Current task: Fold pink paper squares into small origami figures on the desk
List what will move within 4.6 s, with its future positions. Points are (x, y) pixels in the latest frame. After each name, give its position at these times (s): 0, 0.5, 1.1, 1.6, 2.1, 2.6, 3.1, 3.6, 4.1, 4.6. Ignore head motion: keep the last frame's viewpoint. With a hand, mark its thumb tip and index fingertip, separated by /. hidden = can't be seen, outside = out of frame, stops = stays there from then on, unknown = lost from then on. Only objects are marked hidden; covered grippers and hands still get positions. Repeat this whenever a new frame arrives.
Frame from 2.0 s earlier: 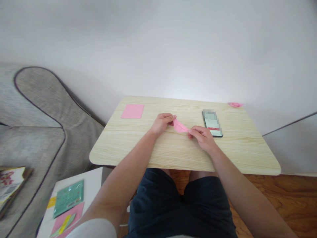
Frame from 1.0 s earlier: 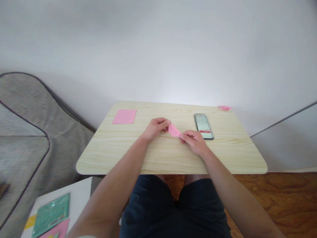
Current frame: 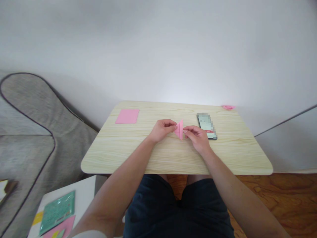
folded pink origami paper: (180, 130) (179, 129) (178, 129) (180, 128) (180, 128) (180, 127) (183, 126) (187, 127) stops
left hand: (178, 127)/(177, 128) (178, 127)/(177, 128) (178, 126)/(176, 126) (179, 127)/(178, 127) (179, 128)/(179, 127) (177, 126)/(178, 127) (180, 130)/(182, 123) (185, 132)/(188, 123) (187, 137)/(188, 125) (187, 137)/(187, 125)

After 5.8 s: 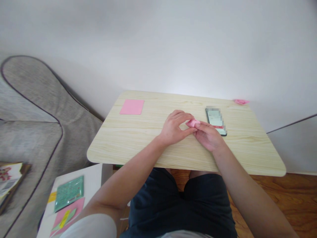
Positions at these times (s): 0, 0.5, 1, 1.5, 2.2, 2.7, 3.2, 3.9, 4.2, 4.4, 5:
left hand: (197, 129)/(196, 120) (197, 129)/(197, 120) (197, 128)/(197, 120) (197, 128)/(196, 120) (194, 125)/(195, 120) (190, 125)/(192, 118) (190, 125)/(190, 121) (188, 122)/(187, 118) (189, 123)/(186, 117) (188, 123)/(186, 117) (188, 125)/(188, 118)
right hand: (195, 125)/(193, 123) (196, 124)/(195, 122) (196, 124)/(195, 122) (196, 125)/(195, 123) (196, 124)/(197, 127) (195, 125)/(196, 125) (197, 123)/(197, 123) (196, 120)/(198, 118) (194, 122)/(191, 118) stops

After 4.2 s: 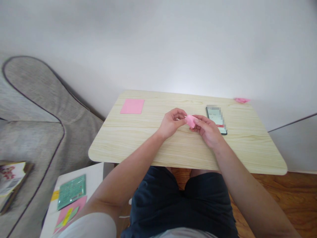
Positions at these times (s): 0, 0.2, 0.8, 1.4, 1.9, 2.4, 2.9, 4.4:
left hand: (189, 121)/(186, 116) (188, 122)/(186, 116) (188, 124)/(188, 116) (188, 124)/(189, 122) (191, 123)/(190, 123) stops
right hand: (194, 120)/(191, 117) (193, 123)/(192, 118) (191, 125)/(192, 119) (194, 122)/(193, 120) (194, 122)/(193, 121) (195, 122)/(194, 122) (192, 125)/(194, 121) (191, 128)/(193, 126)

